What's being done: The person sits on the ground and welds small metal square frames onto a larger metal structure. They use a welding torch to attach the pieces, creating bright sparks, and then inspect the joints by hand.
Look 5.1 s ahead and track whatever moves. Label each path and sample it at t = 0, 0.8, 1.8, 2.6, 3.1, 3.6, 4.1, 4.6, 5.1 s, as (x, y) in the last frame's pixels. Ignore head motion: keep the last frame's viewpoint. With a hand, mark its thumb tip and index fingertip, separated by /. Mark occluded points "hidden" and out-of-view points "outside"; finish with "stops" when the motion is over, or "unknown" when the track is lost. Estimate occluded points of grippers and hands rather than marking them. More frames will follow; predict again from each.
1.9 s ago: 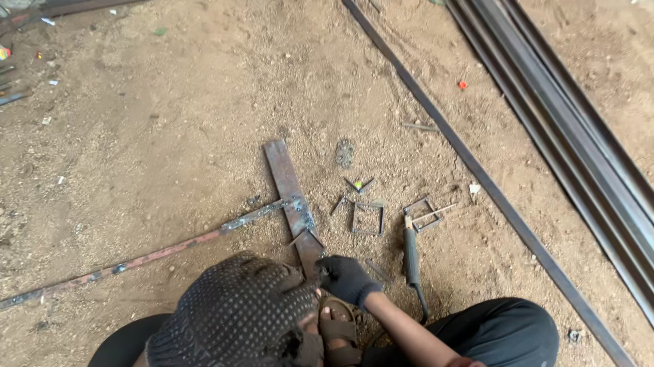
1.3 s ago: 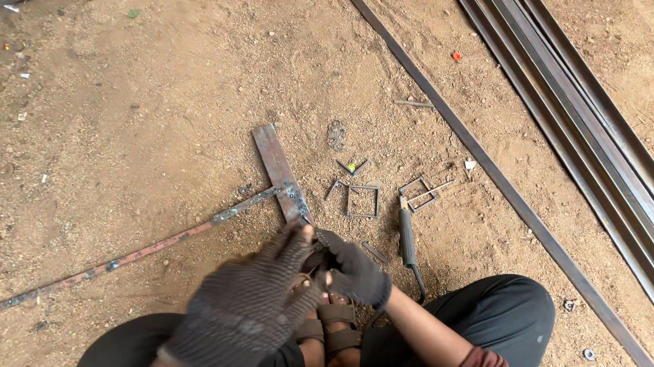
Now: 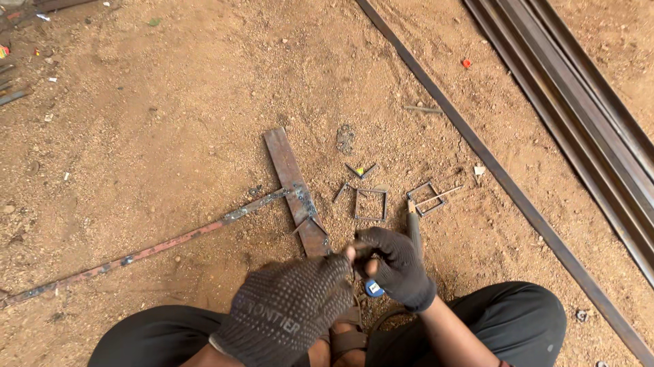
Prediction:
left hand: (345, 304)/(351, 281) (338, 294)/(348, 264) (325, 278)/(315, 235) (347, 301)/(367, 290) (365, 313)/(381, 287) (347, 294)/(371, 283) (351, 311)/(362, 298) (348, 206)/(356, 196) (282, 179)/(287, 175)
right hand: (365, 265)/(350, 242) (372, 252)/(383, 242) (349, 298)/(345, 284) (351, 286)/(345, 266) (357, 263)/(353, 255) (349, 267)/(344, 243) (334, 298)/(328, 277) (328, 286)/(320, 278) (357, 291)/(347, 257)

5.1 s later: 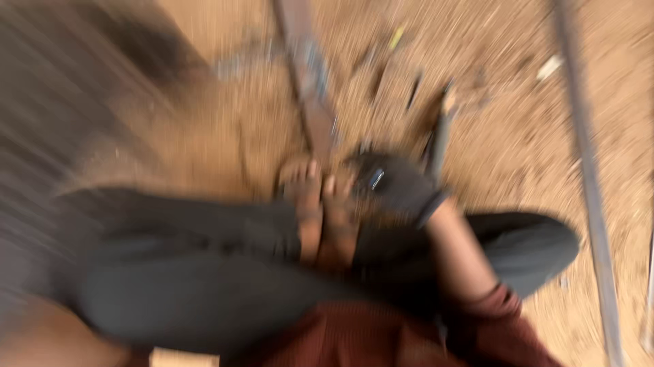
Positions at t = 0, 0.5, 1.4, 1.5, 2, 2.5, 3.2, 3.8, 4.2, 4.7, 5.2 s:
short flat steel strip: hidden hidden (362, 163) (362, 163) (362, 163) (360, 164) (319, 132) (321, 132) (322, 135) stops
left hand: (286, 49)/(294, 44) (257, 137)/(262, 138) (273, 170)/(279, 170) (273, 171)/(279, 170) (272, 171)/(275, 167) (272, 174)/(274, 169) (270, 176)/(276, 171) (272, 181)/(278, 178) stops
right hand: (363, 206)/(358, 168) (426, 133)/(422, 134) (359, 168)/(369, 162) (362, 169)/(369, 166) (390, 164)/(390, 160) (352, 175)/(362, 171) (326, 139)/(328, 137) (324, 140)/(329, 131) (321, 141)/(334, 141) (316, 146)/(335, 145) (323, 145)/(331, 145)

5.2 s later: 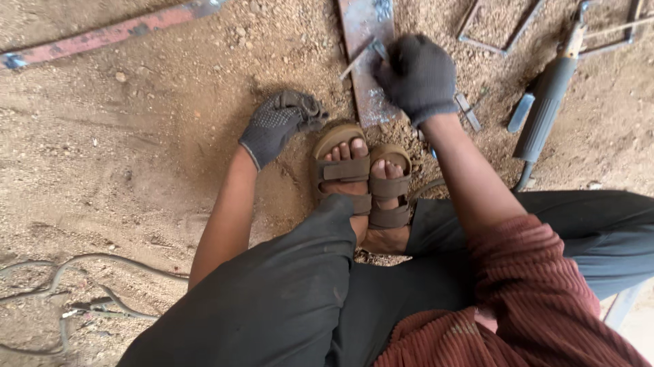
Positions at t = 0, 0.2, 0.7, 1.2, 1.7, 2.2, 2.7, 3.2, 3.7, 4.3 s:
short flat steel strip: (381, 51) (381, 41) (383, 42) (414, 54) stops
right hand: (380, 60)/(394, 60) (383, 55)/(396, 54) (381, 52)/(395, 46) unknown

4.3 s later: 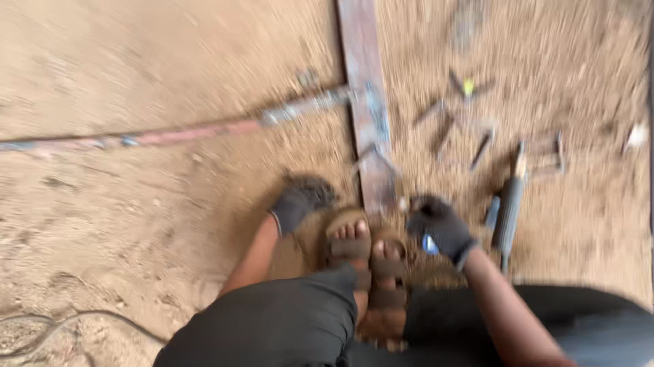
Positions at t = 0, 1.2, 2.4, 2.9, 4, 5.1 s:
short flat steel strip: (386, 161) (386, 161) hidden hidden (377, 124) (383, 131)
short flat steel strip: (406, 204) (425, 172) hidden (363, 141) (358, 130) hidden
left hand: (319, 201)/(330, 195) (374, 161)/(371, 162) (383, 150)/(374, 133) (328, 147)/(327, 143) (348, 137)/(348, 137) (359, 124)/(361, 123)
right hand: (414, 215)/(413, 207) (410, 186)/(407, 171) (399, 147)/(391, 140) (375, 128)/(369, 127) (373, 129)/(380, 121) (390, 151)/(394, 138)

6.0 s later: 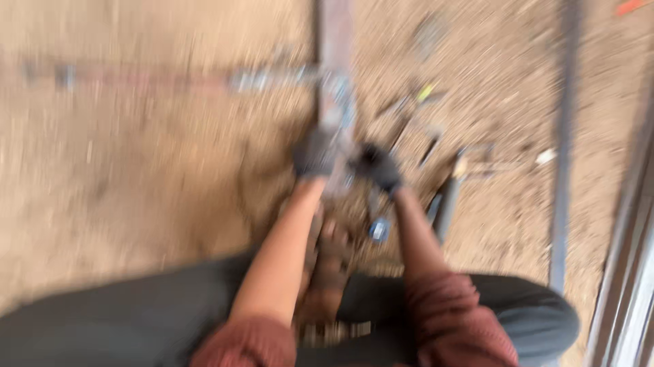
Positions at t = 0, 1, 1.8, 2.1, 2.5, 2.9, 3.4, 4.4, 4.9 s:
right hand: (346, 164)/(358, 157) (398, 139)/(401, 121) (433, 180)/(483, 166) (420, 182)/(462, 158) (422, 181)/(455, 159) (422, 181)/(455, 158) (464, 173)/(498, 168) (399, 201)/(403, 177) (396, 204)/(403, 179)

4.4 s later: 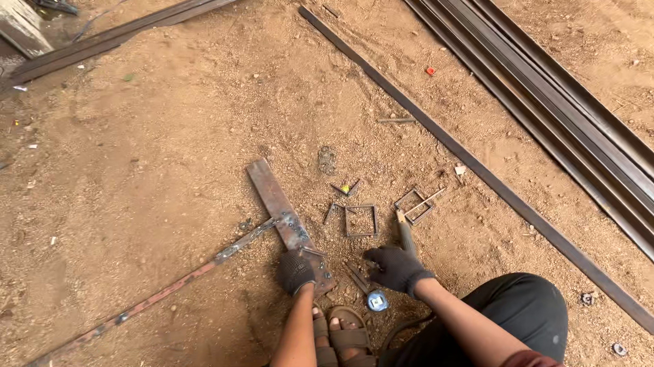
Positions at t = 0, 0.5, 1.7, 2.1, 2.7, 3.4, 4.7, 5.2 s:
right hand: (368, 274)/(362, 253) (368, 277)/(363, 255) (369, 277)/(363, 254) (367, 249)/(384, 209) (369, 258)/(382, 219) (378, 233)/(406, 201) (372, 253)/(391, 215) (372, 252)/(390, 215)

